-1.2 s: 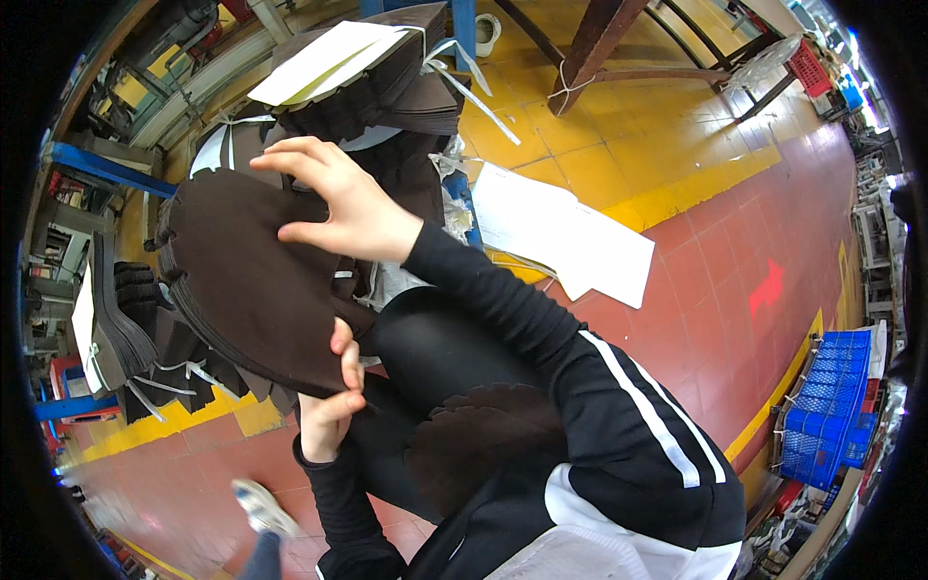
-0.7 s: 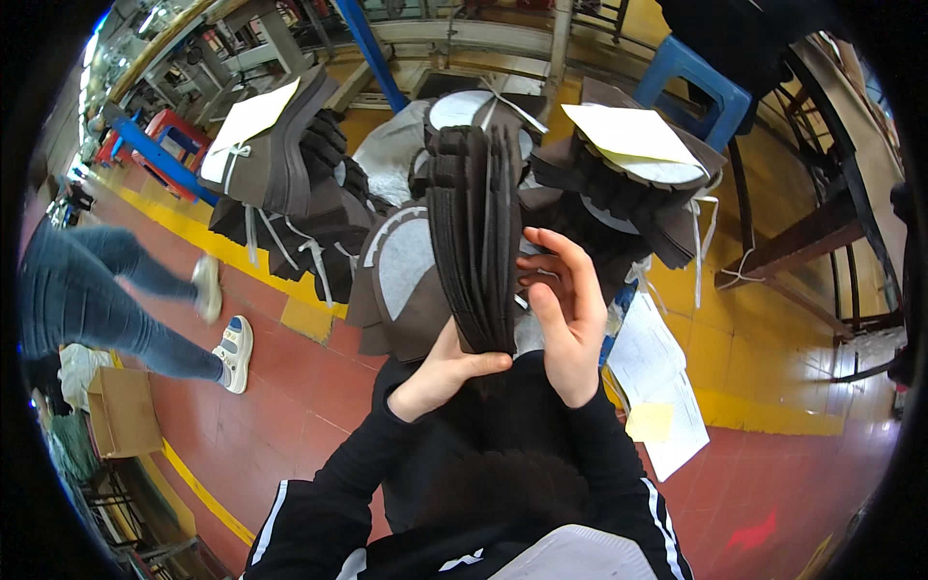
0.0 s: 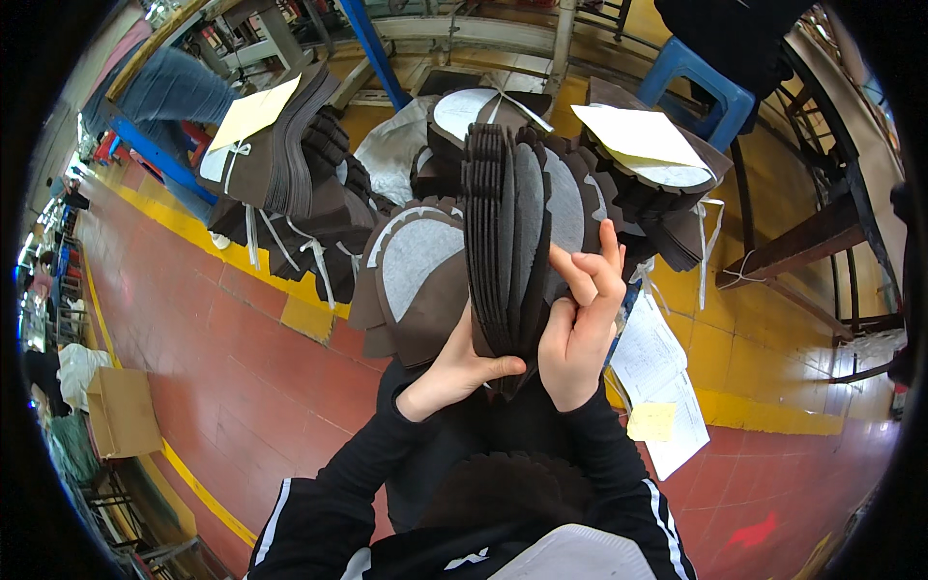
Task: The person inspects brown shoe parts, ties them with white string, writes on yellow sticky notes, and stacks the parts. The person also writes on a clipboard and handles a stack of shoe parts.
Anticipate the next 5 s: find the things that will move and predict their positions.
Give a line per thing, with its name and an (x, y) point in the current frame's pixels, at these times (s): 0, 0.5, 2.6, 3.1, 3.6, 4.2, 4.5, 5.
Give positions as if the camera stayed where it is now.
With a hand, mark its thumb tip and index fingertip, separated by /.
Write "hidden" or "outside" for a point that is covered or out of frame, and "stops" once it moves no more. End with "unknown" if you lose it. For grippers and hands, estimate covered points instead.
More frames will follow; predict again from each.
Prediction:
stack of brown shoe parts: (525, 239) (530, 240) (524, 248) (475, 244) (420, 241) (462, 237) (473, 238) (478, 236)
left hand: (527, 365)/(500, 282) (520, 371)/(496, 283) (517, 371)/(506, 294) (504, 370)/(497, 326) (470, 344)/(472, 279) (501, 347)/(493, 293) stops
right hand: (558, 292)/(568, 260) (544, 296)/(545, 264) unknown

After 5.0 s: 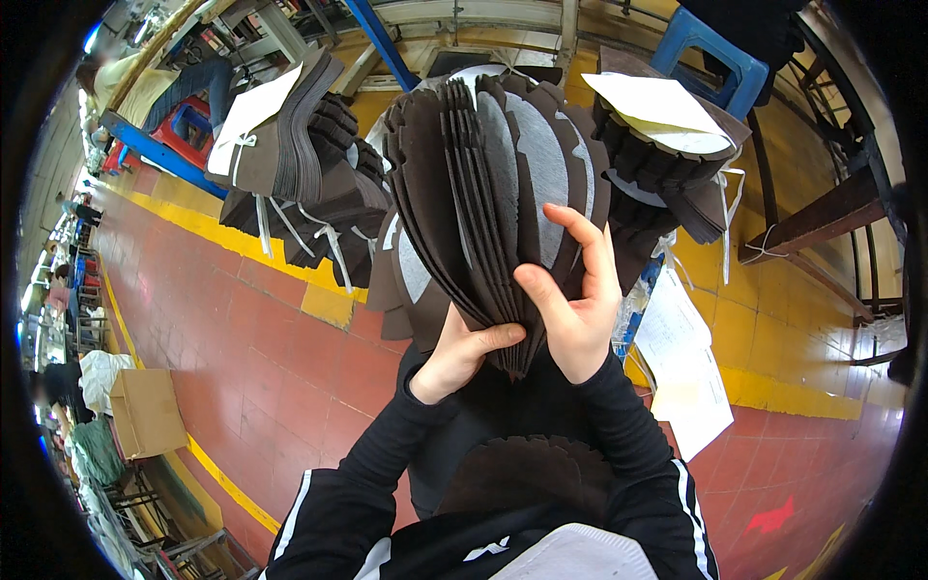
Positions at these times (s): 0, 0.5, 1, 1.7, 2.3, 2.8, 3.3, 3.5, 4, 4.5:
stack of brown shoe parts: (493, 210) (503, 211) (508, 206) (487, 207) (498, 210) (507, 210) (520, 206) (520, 205) (522, 207) (561, 214)
left hand: (518, 330)/(511, 274) (522, 328)/(514, 274) (522, 330)/(512, 279) (511, 323)/(504, 272) (516, 320)/(504, 263) (529, 322)/(505, 261) (531, 334)/(498, 254) (518, 340)/(499, 254) (542, 330)/(508, 249) (551, 350)/(496, 243)
right hand: (520, 269)/(552, 212) (539, 252)/(573, 205) (525, 272)/(662, 234) (565, 257)/(673, 233) (557, 249)/(583, 212) (537, 260)/(545, 221) (527, 266)/(545, 233) (545, 268)/(536, 237) (505, 297)/(531, 239) (550, 273)/(693, 236)

